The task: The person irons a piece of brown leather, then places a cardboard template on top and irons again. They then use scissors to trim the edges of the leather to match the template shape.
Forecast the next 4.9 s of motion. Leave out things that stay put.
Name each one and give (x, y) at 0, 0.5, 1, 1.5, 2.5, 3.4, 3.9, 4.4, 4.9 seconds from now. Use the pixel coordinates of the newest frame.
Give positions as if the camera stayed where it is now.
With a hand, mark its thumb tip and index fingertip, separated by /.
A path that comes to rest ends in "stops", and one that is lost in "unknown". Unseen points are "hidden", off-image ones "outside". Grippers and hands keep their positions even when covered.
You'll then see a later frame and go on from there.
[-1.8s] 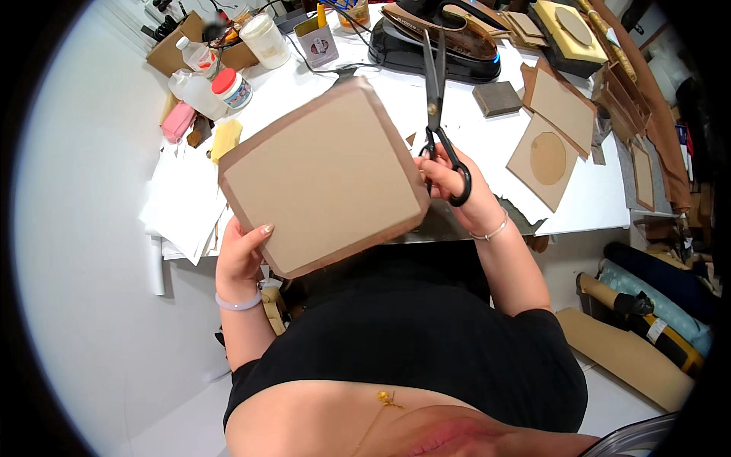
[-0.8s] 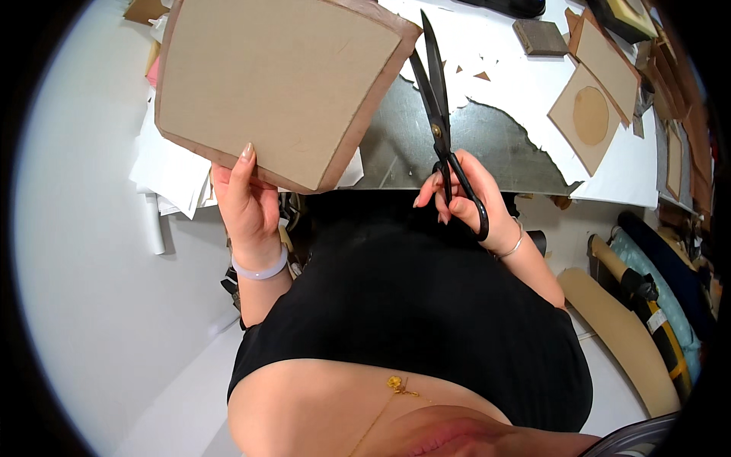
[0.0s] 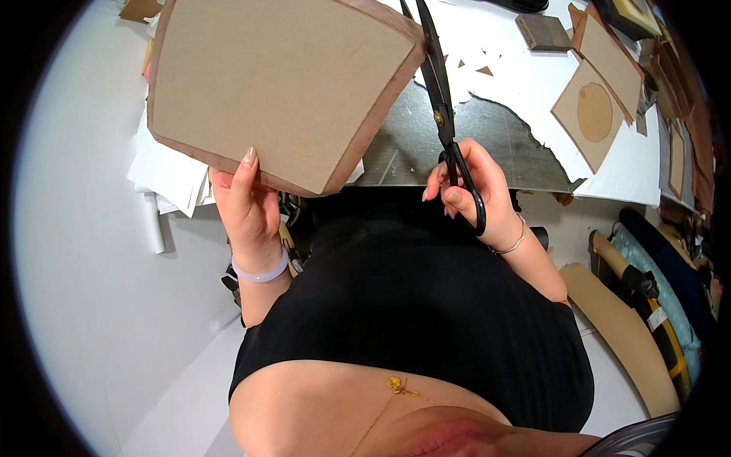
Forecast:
brown leather panel with cardboard backing: (274, 85) (269, 83) (341, 33) (233, 48) (292, 11) (303, 11) (310, 10) stops
large black scissors: (441, 118) (446, 112) (500, 1) (475, 97) (443, 139) (447, 145) (444, 148) stops
left hand: (246, 154)/(226, 122) (241, 156)/(226, 125) (341, 80)/(349, 56) (261, 42)/(289, 8) (235, 14)/outside (231, 7)/outside (240, 11)/outside stops
right hand: (434, 194)/(448, 175) (445, 180)/(451, 171) (428, 37)/(441, 34) (448, 175)/(458, 156) (419, 214)/(447, 189) (421, 223)/(451, 194) stops

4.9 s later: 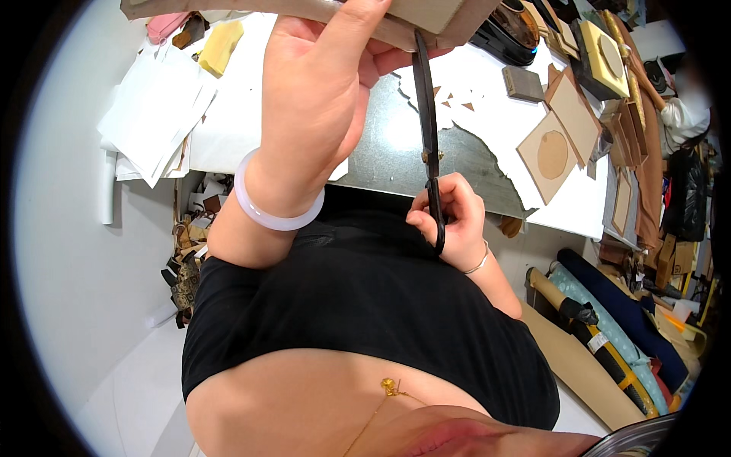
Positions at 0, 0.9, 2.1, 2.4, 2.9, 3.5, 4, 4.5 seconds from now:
brown leather panel with cardboard backing: (405, 14) (394, 23) (428, 34) (428, 34) (344, 9) outside outside outside
large black scissors: (431, 155) (442, 166) (489, 177) (490, 176) (479, 177) (420, 160) (439, 162) (444, 162)
right hand: (400, 221)/(430, 199) (412, 231)/(438, 208) (475, 250)/(497, 220) (475, 249)/(498, 220) (459, 252)/(483, 217) (405, 232)/(440, 198) (408, 231)/(444, 202) (408, 225)/(446, 201)

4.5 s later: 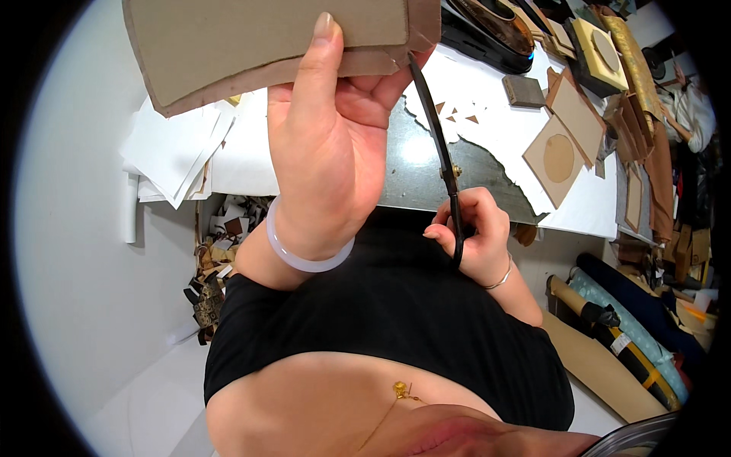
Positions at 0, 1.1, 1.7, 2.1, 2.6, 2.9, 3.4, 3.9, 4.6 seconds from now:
brown leather panel with cardboard backing: (268, 32) (248, 23) (377, 48) (398, 92) (390, 110) (282, 66) (303, 68) (378, 68) (393, 66)
large black scissors: (449, 174) (463, 180) (549, 75) (543, 71) (573, 81) (435, 172) (429, 183) (439, 186) (441, 192)
left hand: (309, 19)/outside (291, 18)/outside (419, 114)/(437, 98) (311, 129)/(328, 117) (359, 149)/(369, 143) (305, 74)/(322, 57) (330, 59)/(350, 31) (345, 68)/(368, 40) (354, 72)/(374, 42)
right hand: (420, 235)/(454, 211) (433, 238)/(466, 208) (524, 137)/(499, 107) (499, 106)/(507, 102) (543, 107)/(530, 106) (421, 237)/(441, 210) (412, 248)/(436, 218) (415, 246)/(441, 221) (418, 259)/(444, 225)

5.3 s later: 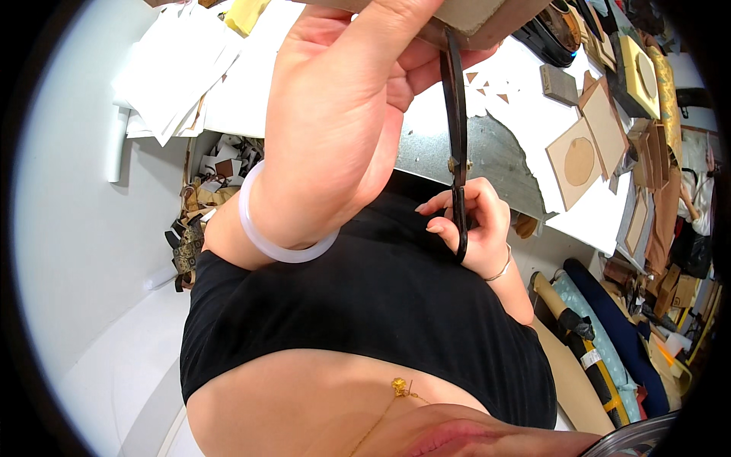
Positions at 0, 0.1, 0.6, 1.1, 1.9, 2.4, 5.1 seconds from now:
brown leather panel with cardboard backing: (466, 14) (466, 13) (426, 0) (441, 3) (443, 20) (451, 28) outside
large black scissors: (458, 165) (458, 165) (467, 166) (468, 163) (476, 173) (485, 176) (499, 159)
right hand: (421, 226)/(455, 204) (420, 225)/(455, 204) (429, 242)/(459, 204) (431, 228)/(460, 205) (454, 249)/(479, 218) (463, 242)/(489, 220) (455, 213)/(483, 195)

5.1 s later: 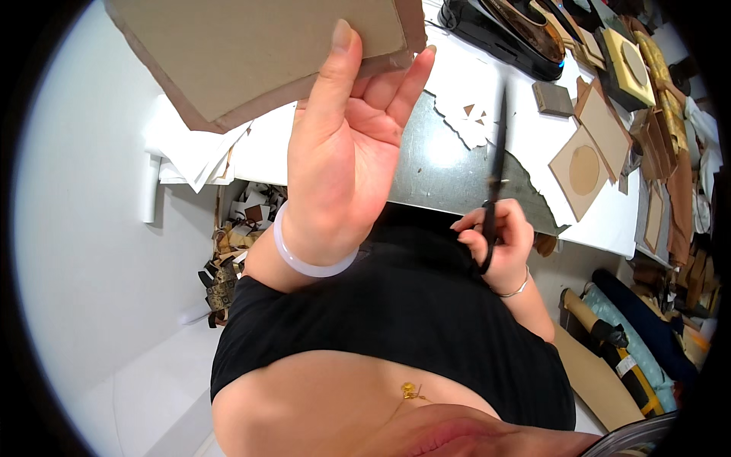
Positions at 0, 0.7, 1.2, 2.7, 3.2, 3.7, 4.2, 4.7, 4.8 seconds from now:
brown leather panel with cardboard backing: (257, 40) (446, 85) (388, 63) (321, 81) (324, 79) (332, 82) (320, 80) (331, 82) (330, 84)
large black scissors: (495, 183) (575, 70) (579, 113) (454, 190) (453, 195) (454, 191) (454, 194) stops
left hand: (340, 35)/(372, 11) (394, 120)/(404, 118) (374, 100)/(385, 92) (363, 50)/(375, 31) (374, 43)/(380, 29) (384, 52)/(395, 35) (365, 50)/(380, 30) (371, 59)/(383, 44) (369, 60)/(382, 43)
right hand: (459, 237)/(485, 218) (516, 94)/(530, 98) (544, 139)/(540, 143) (434, 243)/(459, 231) (434, 264)/(461, 235) (433, 252)/(459, 232) (434, 266)/(460, 234) (436, 256)/(463, 233) (436, 255)/(463, 233)

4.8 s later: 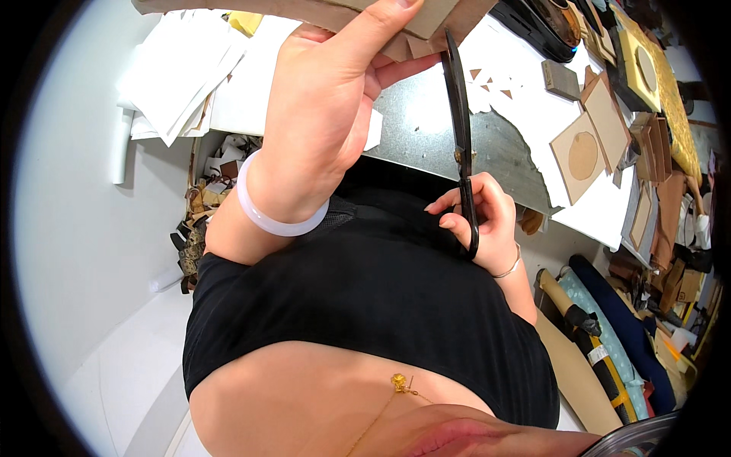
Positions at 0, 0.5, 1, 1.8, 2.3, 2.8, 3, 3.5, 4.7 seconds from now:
brown leather panel with cardboard backing: (343, 9) (347, 6) (442, 34) (446, 35) outside outside outside outside (461, 45)
large black scissors: (464, 158) (465, 155) (481, 176) (486, 175) (470, 157) (473, 157) (473, 156) (475, 156) (584, 83)
left hand: outside outside outside outside outside outside outside outside (342, 39)/(367, 41)
right hand: (433, 223)/(462, 202) (435, 223)/(464, 204) (468, 254)/(490, 221) (471, 239)/(494, 221) (438, 226)/(476, 201) (437, 217)/(474, 196) (439, 211)/(473, 197) (438, 208)/(476, 200) (524, 91)/(535, 101)

